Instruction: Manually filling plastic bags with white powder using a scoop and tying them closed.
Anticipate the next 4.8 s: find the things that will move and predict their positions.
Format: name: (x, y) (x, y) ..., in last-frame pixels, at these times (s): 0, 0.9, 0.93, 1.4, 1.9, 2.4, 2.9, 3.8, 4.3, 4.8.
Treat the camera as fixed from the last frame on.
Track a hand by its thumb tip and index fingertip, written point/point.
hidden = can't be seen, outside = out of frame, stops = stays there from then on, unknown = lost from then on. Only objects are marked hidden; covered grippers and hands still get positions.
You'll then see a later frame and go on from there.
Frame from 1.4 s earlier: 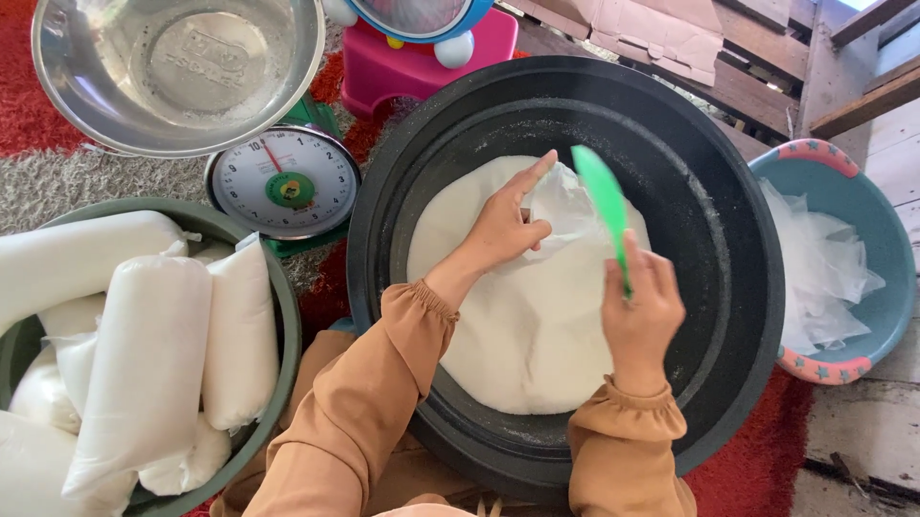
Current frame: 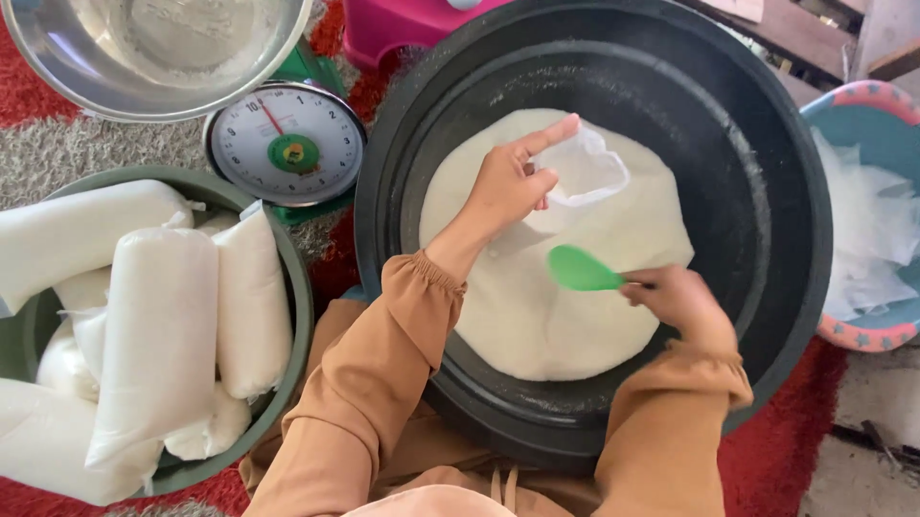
green plastic scoop: (598, 274) (556, 302) (560, 298) (666, 208) (633, 189) (621, 191) (617, 189) (611, 187) (604, 183) (653, 267)
left hand: (544, 179)/(573, 120) (542, 192)/(577, 125) (543, 191)/(576, 124) (550, 189)/(588, 134) (564, 194)/(584, 122) (561, 199)/(584, 122) (561, 200)/(587, 122) (562, 203)/(587, 121) (560, 204)/(587, 121) (563, 195)/(587, 114)
right hand: (629, 292)/(622, 280) (588, 308)/(576, 303) (595, 305)/(582, 299) (683, 242)/(674, 220) (639, 238)/(641, 208) (619, 235)/(628, 202) (607, 235)/(626, 201) (599, 242)/(628, 201) (580, 242)/(611, 206) (687, 303)/(685, 277)

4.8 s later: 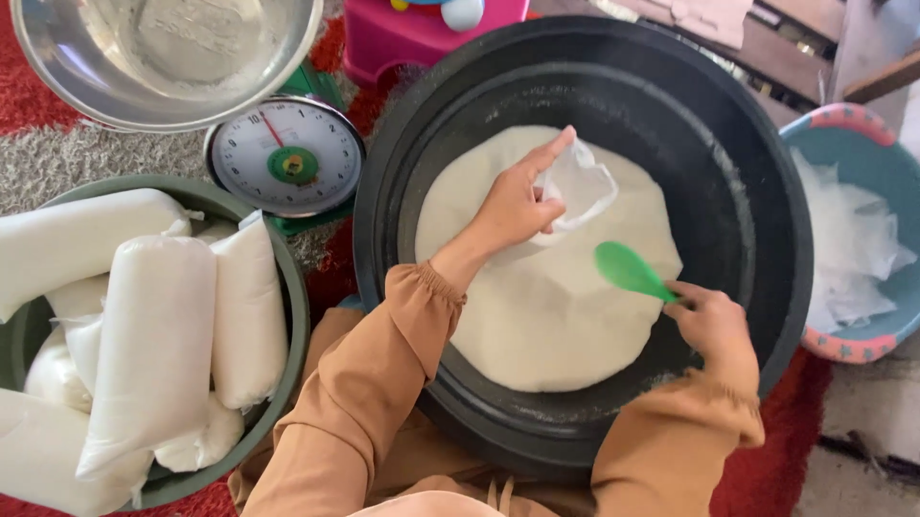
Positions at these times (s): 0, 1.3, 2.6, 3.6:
green plastic scoop: (641, 277) (634, 256) (669, 184) (615, 206)
right hand: (674, 312)/(671, 287) (656, 286)/(656, 264) (681, 225)/(677, 202) (614, 251)/(622, 222)

